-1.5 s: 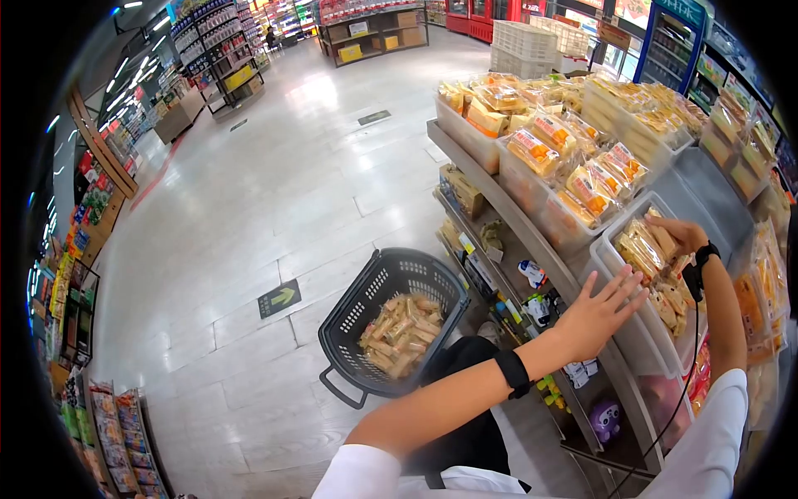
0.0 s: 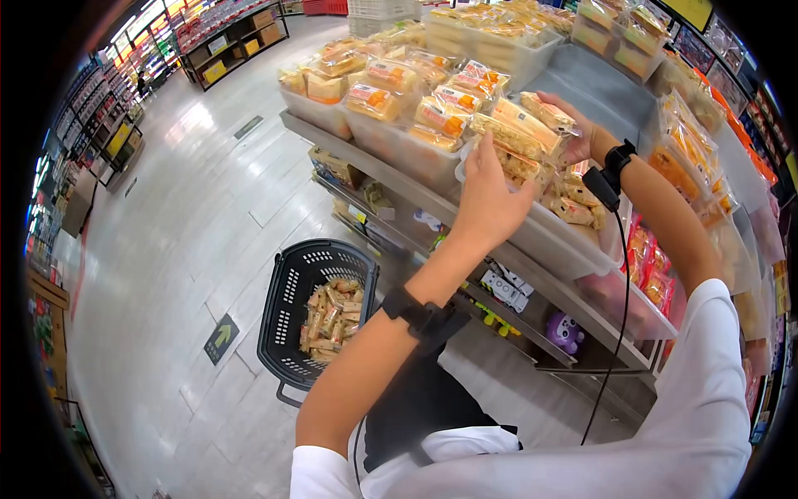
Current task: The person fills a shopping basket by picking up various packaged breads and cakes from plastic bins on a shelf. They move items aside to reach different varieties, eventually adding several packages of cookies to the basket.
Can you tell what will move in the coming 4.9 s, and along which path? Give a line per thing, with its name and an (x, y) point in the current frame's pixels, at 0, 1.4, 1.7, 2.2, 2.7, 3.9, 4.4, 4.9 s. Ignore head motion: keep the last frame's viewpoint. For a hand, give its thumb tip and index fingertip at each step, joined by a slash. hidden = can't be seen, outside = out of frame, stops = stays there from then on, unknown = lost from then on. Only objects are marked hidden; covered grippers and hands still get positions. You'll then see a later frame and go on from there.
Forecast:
bunch of wrapped cake bars: (524, 135) (521, 83) (345, 222) (295, 309) (291, 316) (292, 313) (291, 311) (308, 300)
left hand: (527, 179)/(482, 129) (493, 84)/(463, 73) (297, 200)/(318, 186) (274, 303)/(276, 291) (257, 316)/(271, 309) (276, 318)/(277, 302) (265, 316)/(264, 301) (260, 315)/(254, 303)
right hand: (544, 87)/(515, 122) (581, 53)/(524, 58) (362, 173)/(333, 180) (300, 283)/(290, 293) (297, 293)/(293, 298) (296, 304)/(289, 307) (298, 298)/(295, 299) (303, 290)/(300, 289)

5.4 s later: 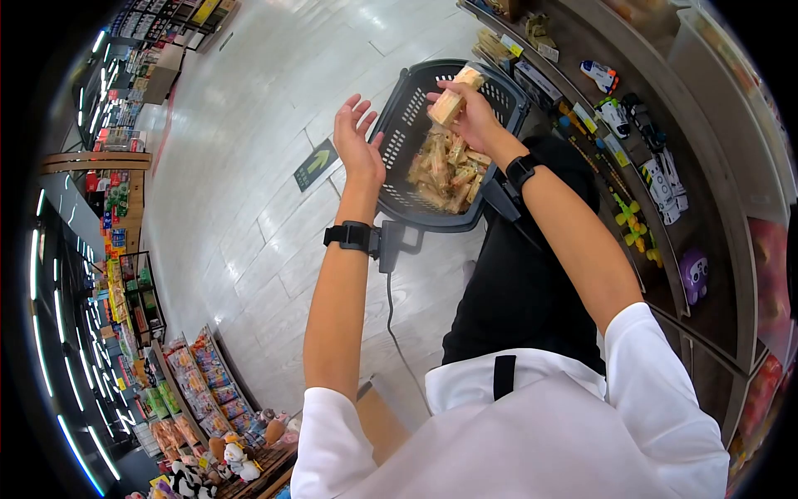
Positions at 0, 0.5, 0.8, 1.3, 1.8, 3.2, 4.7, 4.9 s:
bunch of wrapped cake bars: hidden hidden hidden hidden hidden outside (387, 95) (387, 94)
left hand: (344, 103)/(356, 92) outside unknown
right hand: (449, 79)/(438, 80) (570, 97)/(551, 76) unknown

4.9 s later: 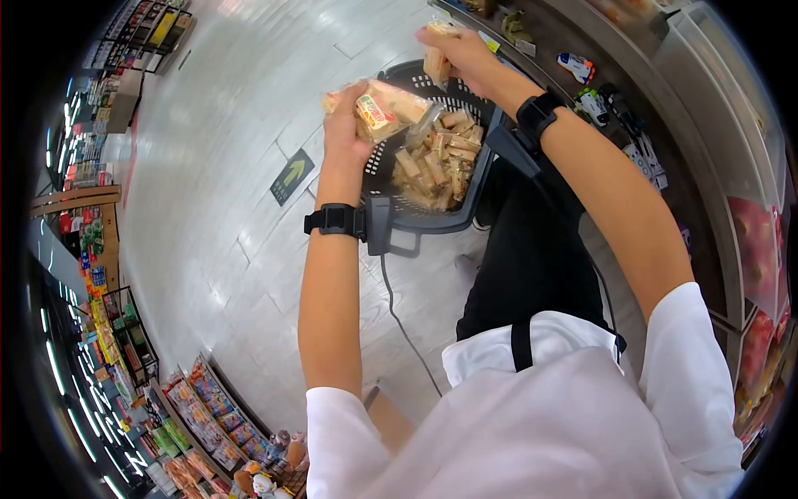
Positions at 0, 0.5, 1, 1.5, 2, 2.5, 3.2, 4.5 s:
bunch of wrapped cake bars: (387, 105) (363, 114) (374, 140) hidden hidden hidden hidden hidden
small handful of wrapped cake bars: (753, 113) (753, 113) (753, 113) (740, 106) hidden outside hidden hidden
left hand: (358, 80)/(361, 80) (352, 78)/(358, 81) (383, 104)/(377, 113) (391, 139)/(378, 133) (441, 153)/(437, 146) (410, 172)/(413, 168) (433, 189)/(434, 185) (418, 182)/(413, 175)
right hand: (418, 32)/(421, 35) (565, 82)/(550, 81) unknown

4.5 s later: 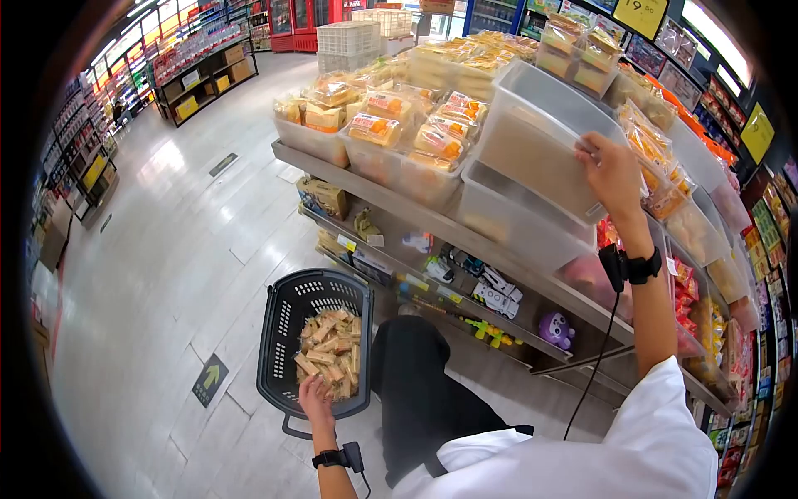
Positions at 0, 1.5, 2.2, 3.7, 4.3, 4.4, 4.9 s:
translucent bin with cardboard liner: (551, 140) (561, 123) stops
purple plastic stool: hidden hidden hidden hidden (455, 413) (462, 421) (471, 439)
left hand: (315, 380)/(310, 375) (330, 436)/(324, 430) (342, 450)/(325, 431) (385, 470)/(394, 471) outside outside outside
right hand: (581, 148)/(583, 139) (557, 138)/(565, 124) (594, 304)/(595, 288) (497, 419)/(489, 418) (522, 410)/(518, 414) (531, 413)/(527, 417) (541, 416)/(540, 419)

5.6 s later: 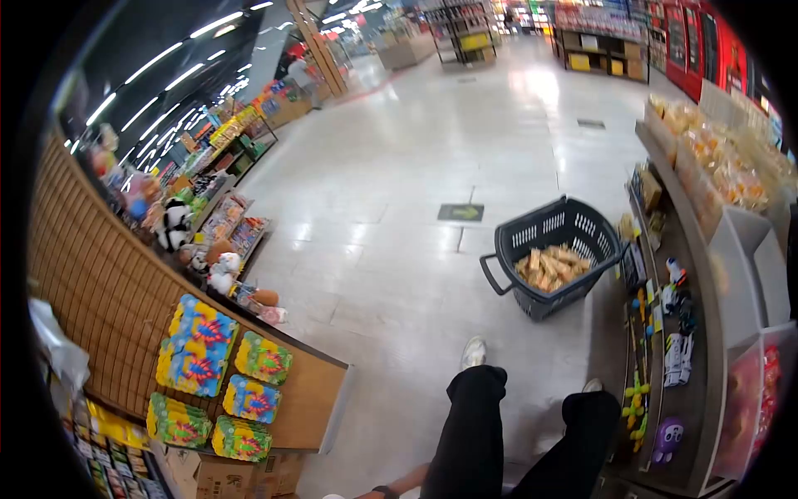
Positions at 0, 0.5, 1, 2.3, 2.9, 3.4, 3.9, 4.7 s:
black shopping basket: (557, 256) (557, 256) (557, 256) (525, 331) (532, 358) (559, 363) (563, 364) (573, 364)
left hand: (439, 466)/(441, 461) (423, 456)/(431, 446) (546, 309)/(552, 310) (488, 367)/(467, 342) (478, 389)/(462, 372) (499, 389)/(488, 368) (500, 388)/(490, 374) (495, 386)/(488, 379)
right hand: (595, 485)/(593, 483) (621, 437)/(627, 426) (556, 330)/(561, 311) (570, 376)/(567, 374) (574, 410)/(568, 410) (588, 410)/(584, 411) stops

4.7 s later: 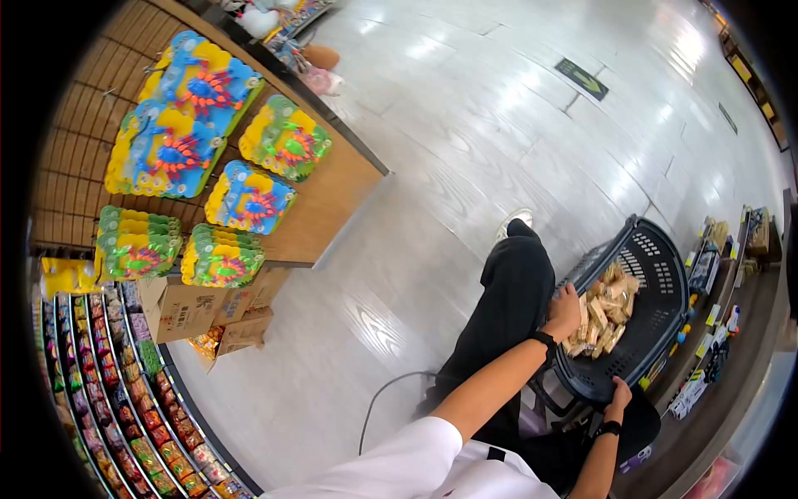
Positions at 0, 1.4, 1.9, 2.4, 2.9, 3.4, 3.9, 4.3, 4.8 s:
black shopping basket: (620, 312) (619, 317) (635, 348) (625, 338) (623, 340) (626, 340) (625, 342) (625, 341) (630, 350)
left hand: (571, 299)/(567, 286) (571, 301)/(568, 292) (571, 317)/(571, 296) (570, 315)/(574, 299) (575, 312)/(572, 295) (573, 315)/(572, 297) (573, 315)/(573, 294) (572, 314)/(573, 296) (576, 325)/(578, 305)
right hand: (617, 374)/(614, 372) (608, 395)/(608, 384) (613, 398)/(615, 396) (644, 491)/(648, 484) unknown

